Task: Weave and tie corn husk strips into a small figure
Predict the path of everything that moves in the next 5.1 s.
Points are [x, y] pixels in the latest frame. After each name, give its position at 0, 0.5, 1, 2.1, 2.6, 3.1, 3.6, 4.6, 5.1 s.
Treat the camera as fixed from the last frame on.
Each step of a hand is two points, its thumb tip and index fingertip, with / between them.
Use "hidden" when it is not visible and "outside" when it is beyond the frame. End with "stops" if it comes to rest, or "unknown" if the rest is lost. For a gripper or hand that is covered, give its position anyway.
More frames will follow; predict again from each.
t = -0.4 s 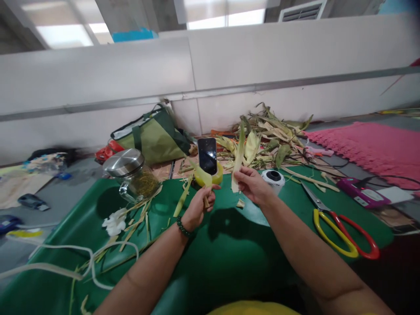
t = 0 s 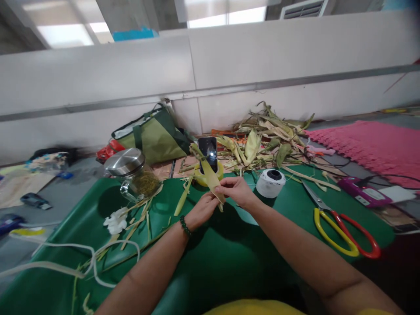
pale green corn husk strips: [211, 178] [200, 182] [212, 174] [214, 174] [213, 174] [212, 175] [212, 174] [211, 176] [219, 186]
left hand: [224, 197]/[222, 204] [211, 199]/[210, 204] [218, 193]/[219, 196] [221, 193]/[223, 194] [219, 194]/[219, 197] [220, 193]/[217, 196] [217, 191]/[216, 194] [213, 195]/[207, 203] [198, 189]/[199, 193]
right hand: [212, 190]/[216, 191] [228, 183]/[226, 184] [210, 190]/[213, 191] [215, 185]/[225, 191] [213, 187]/[224, 193] [214, 190]/[218, 191] [215, 191]/[219, 192] [216, 193]/[219, 198] [229, 197]/[231, 201]

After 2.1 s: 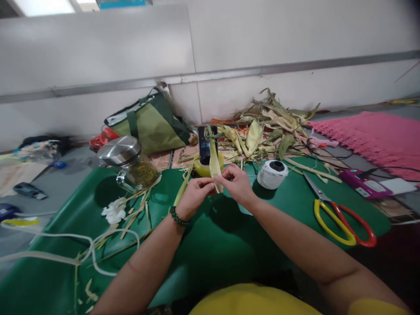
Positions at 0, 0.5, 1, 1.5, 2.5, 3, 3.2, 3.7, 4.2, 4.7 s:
pale green corn husk strips: [215, 164] [213, 165] [212, 165] [212, 165] [211, 167] [220, 177] [318, 147] [209, 171] stops
left hand: [221, 184]/[223, 185] [219, 185]/[219, 188] [220, 184]/[217, 187] [217, 182]/[216, 185] [213, 186]/[207, 194] [197, 180]/[198, 184] [184, 174]/[184, 178] [213, 185]/[213, 187] [218, 182]/[216, 189] [218, 180]/[215, 189]
right hand: [215, 176]/[225, 182] [213, 178]/[224, 184] [214, 181]/[218, 182] [215, 182]/[219, 183] [216, 184]/[219, 189] [230, 188]/[232, 192] unknown

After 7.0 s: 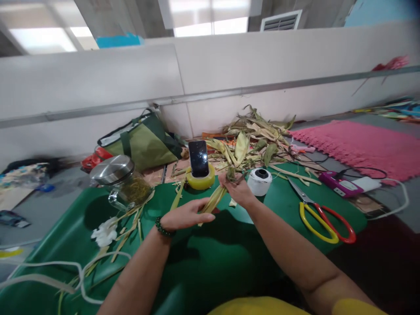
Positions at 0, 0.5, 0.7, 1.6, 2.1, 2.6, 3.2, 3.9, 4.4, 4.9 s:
pale green corn husk strips: [215, 199] [203, 216] [198, 210] [209, 200] [189, 192] [189, 192] [187, 192] [191, 190] [210, 196] [198, 209]
left hand: [218, 215]/[220, 209] [219, 207]/[220, 207] [213, 194]/[213, 193] [216, 197]/[213, 205] [190, 178]/[192, 184] [187, 182]/[191, 184] [182, 182]/[187, 183] [196, 183]/[195, 191] [214, 198]/[205, 210] [221, 197]/[219, 202]
right hand: [217, 175]/[224, 187] [232, 158]/[230, 171] [233, 158]/[227, 169] [215, 176]/[223, 182] [196, 219]/[208, 200] [195, 219]/[207, 209] [199, 209]/[205, 215] [196, 207]/[209, 201] [220, 177]/[223, 181] [207, 188]/[213, 194]

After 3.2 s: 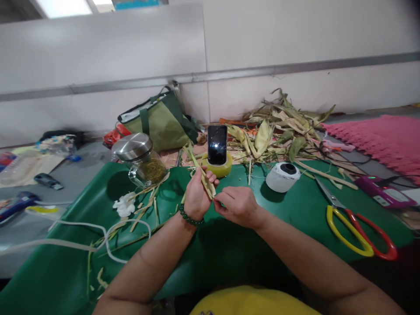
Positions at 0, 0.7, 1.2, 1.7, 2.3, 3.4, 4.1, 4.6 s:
pale green corn husk strips: [204, 178] [208, 176] [231, 185] [216, 196] [219, 190] [209, 191] [210, 191] [213, 193]
thin white thread: hidden hidden hidden hidden hidden [266, 161] [293, 139] [248, 164]
left hand: [199, 167]/[205, 168] [214, 170]/[213, 178] [236, 188]/[223, 198] [241, 187]/[238, 192] [237, 183]/[231, 191] [215, 166]/[211, 173] [212, 165]/[209, 171] [218, 163]/[212, 171]
right hand: [216, 196]/[221, 203] [214, 194]/[226, 190] [245, 166]/[245, 171] [227, 176]/[232, 183] [228, 176]/[234, 181] [260, 155]/[262, 159] [326, 83]/[332, 89] [284, 165]/[284, 171]

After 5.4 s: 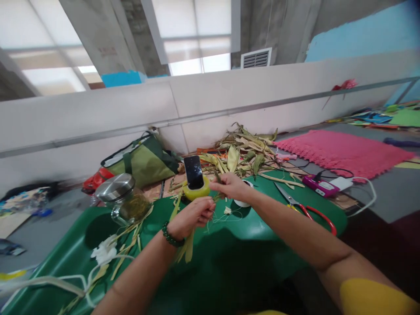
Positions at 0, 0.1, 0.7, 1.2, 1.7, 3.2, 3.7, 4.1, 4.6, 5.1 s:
pale green corn husk strips: [194, 220] [194, 215] [190, 214] [202, 217] [185, 221] [184, 214] [187, 218] [188, 214] [191, 212] [184, 210]
thin white thread: [219, 220] [218, 218] [214, 214] [220, 214] [211, 214] [208, 199] [222, 207] [219, 209] [215, 207] [214, 210]
left hand: [216, 203]/[207, 208] [210, 204]/[201, 209] [202, 200]/[194, 207] [212, 199]/[202, 210] [196, 197]/[188, 207] [197, 198]/[190, 204] [197, 195]/[190, 203] [204, 200]/[201, 209] [203, 198]/[199, 210] [196, 192]/[193, 203]
right hand: [210, 182]/[214, 184] [218, 161]/[221, 169] [202, 178]/[210, 186] [214, 161]/[215, 165] [223, 165]/[223, 165] [202, 186]/[199, 176] [199, 201]/[197, 198] [204, 201]/[206, 204] [203, 192]/[207, 196] [199, 198]/[194, 192]

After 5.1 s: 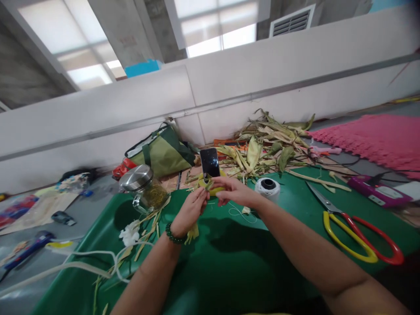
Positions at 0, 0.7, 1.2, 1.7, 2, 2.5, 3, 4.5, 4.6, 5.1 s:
pale green corn husk strips: [199, 207] [199, 213] [208, 226] [196, 208] [162, 189] [204, 198] [206, 203] [203, 194] [200, 194] [210, 195]
thin white thread: [231, 210] [230, 210] [221, 205] [220, 180] [212, 174] [227, 204] [231, 182] [217, 218] [215, 214] [224, 212]
left hand: [211, 190]/[208, 200] [212, 192]/[207, 202] [218, 212]/[213, 222] [208, 193]/[206, 205] [177, 177]/[177, 186] [214, 196]/[213, 205] [218, 187]/[214, 198] [204, 194]/[208, 198] [204, 194]/[208, 197] [215, 196]/[217, 202]
right hand: [215, 195]/[209, 187] [213, 192]/[216, 194] [219, 196]/[221, 200] [221, 189]/[226, 196] [241, 173]/[235, 171] [212, 195]/[215, 190] [249, 161]/[245, 156] [215, 207]/[218, 213] [214, 207]/[216, 206] [213, 190]/[224, 198]

